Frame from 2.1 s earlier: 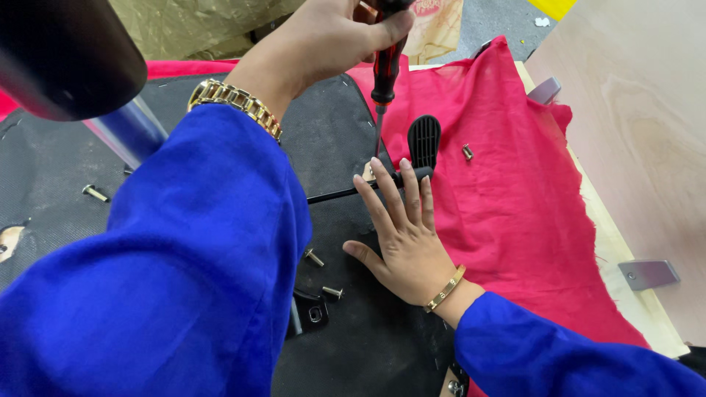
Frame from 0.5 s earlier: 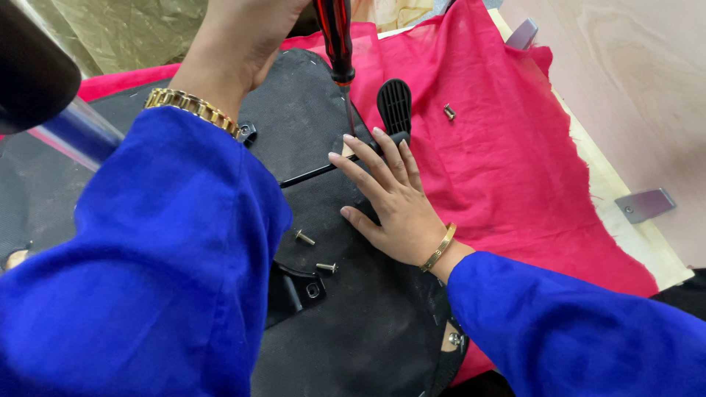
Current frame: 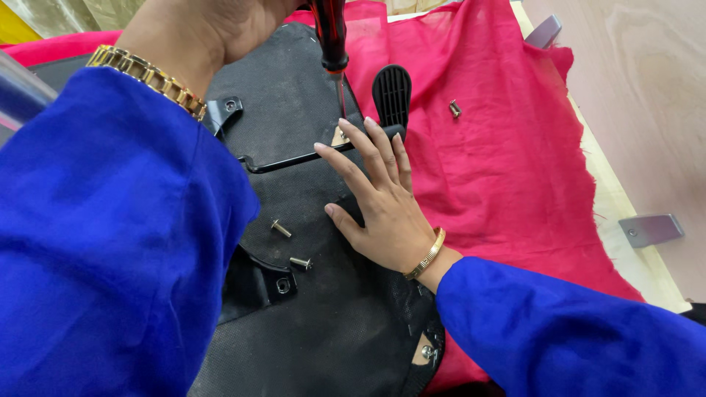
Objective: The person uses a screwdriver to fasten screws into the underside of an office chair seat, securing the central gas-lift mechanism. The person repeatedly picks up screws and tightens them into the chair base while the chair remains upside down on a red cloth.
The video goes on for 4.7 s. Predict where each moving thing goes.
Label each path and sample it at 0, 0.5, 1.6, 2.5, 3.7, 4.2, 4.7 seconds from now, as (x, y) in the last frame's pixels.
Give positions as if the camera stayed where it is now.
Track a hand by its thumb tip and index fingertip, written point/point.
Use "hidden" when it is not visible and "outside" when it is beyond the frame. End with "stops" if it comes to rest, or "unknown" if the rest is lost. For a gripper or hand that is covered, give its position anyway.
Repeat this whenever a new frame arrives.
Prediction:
red and black screwdriver: hidden (321, 43) (345, 42) (353, 45) (346, 37) (345, 44) (346, 44)
right hand: (328, 210)/(318, 148) (346, 175)/(343, 145) (345, 26)/outside (347, 14)/outside (330, 4)/outside outside outside

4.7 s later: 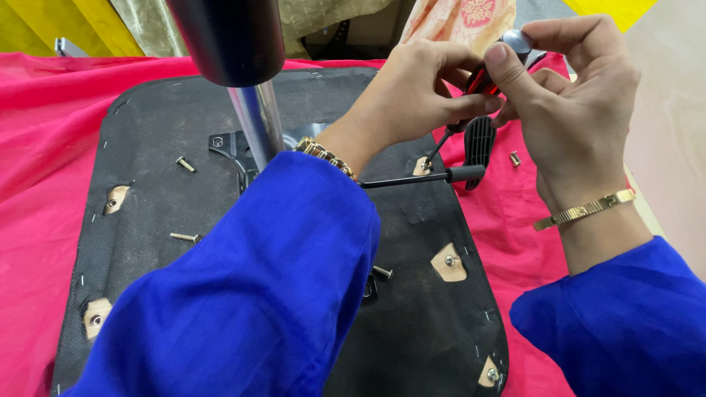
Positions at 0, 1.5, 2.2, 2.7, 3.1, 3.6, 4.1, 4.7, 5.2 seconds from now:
red and black screwdriver: (477, 90) (471, 93) (475, 84) (478, 99) (482, 91) (491, 89) (491, 98) (483, 99) (489, 94)
left hand: (493, 107)/(486, 79) (496, 97)/(484, 81) (488, 87)/(476, 66) (483, 105)/(488, 76) (491, 110)/(481, 90) (478, 104)/(478, 82) (474, 112)/(477, 91) (479, 114)/(477, 99) (484, 105)/(485, 92)
right hand: (503, 44)/(525, 28) (502, 46)/(507, 32) (496, 46)/(514, 23) (494, 60)/(513, 29) (502, 70)/(508, 32) (516, 70)/(518, 37) (515, 81)/(514, 50) (500, 70)/(508, 40) (494, 69)/(518, 32)

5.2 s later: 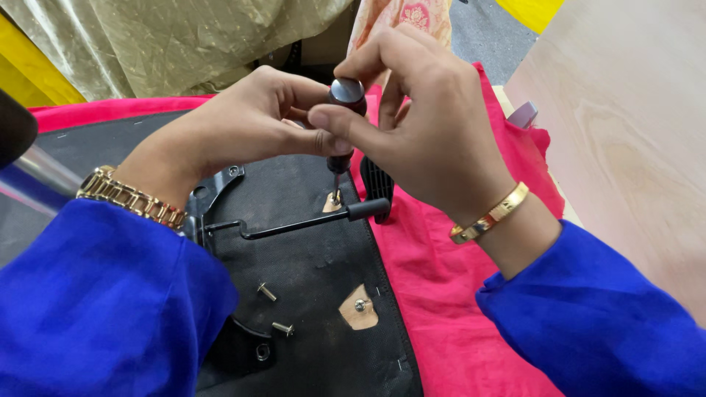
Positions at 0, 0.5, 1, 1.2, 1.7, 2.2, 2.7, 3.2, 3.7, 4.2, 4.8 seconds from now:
red and black screwdriver: (342, 135) (349, 135) (346, 138) (341, 140) (349, 135) (346, 140) (351, 137) (348, 137) (359, 140) (353, 141) (352, 141)
left hand: (344, 145)/(357, 126) (348, 150)/(352, 119) (347, 162)/(351, 133) (344, 158)/(347, 134) (350, 154)/(357, 128) (354, 158)/(369, 124) (353, 149)/(356, 128) (358, 151)/(366, 133) (363, 151)/(374, 138) (363, 159)/(374, 143) (366, 166)/(373, 137)
right hand: (325, 113)/(341, 70) (342, 110)/(358, 74) (335, 134)/(347, 85) (344, 123)/(332, 76) (359, 119)/(343, 79) (345, 130)/(344, 86) (348, 115)/(358, 75) (345, 116)/(352, 68) (351, 125)/(363, 86) (335, 125)/(357, 83) (342, 127)/(351, 87)

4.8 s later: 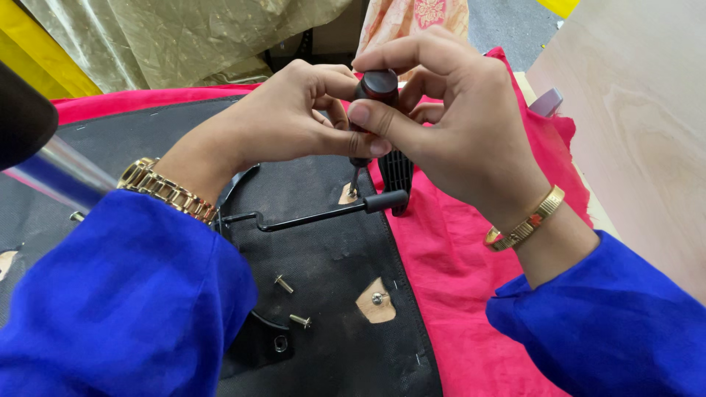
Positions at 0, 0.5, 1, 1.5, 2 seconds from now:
red and black screwdriver: (367, 128) (374, 129) (374, 146) (373, 140) (373, 138)
left hand: (381, 154)/(389, 124) (378, 143)/(378, 98) (379, 158)/(392, 111) (376, 149)/(385, 117) (385, 149)/(395, 109)
right hand: (358, 113)/(367, 71) (392, 99)/(378, 60) (379, 121)/(366, 89) (379, 118)/(378, 82) (381, 105)/(382, 76)

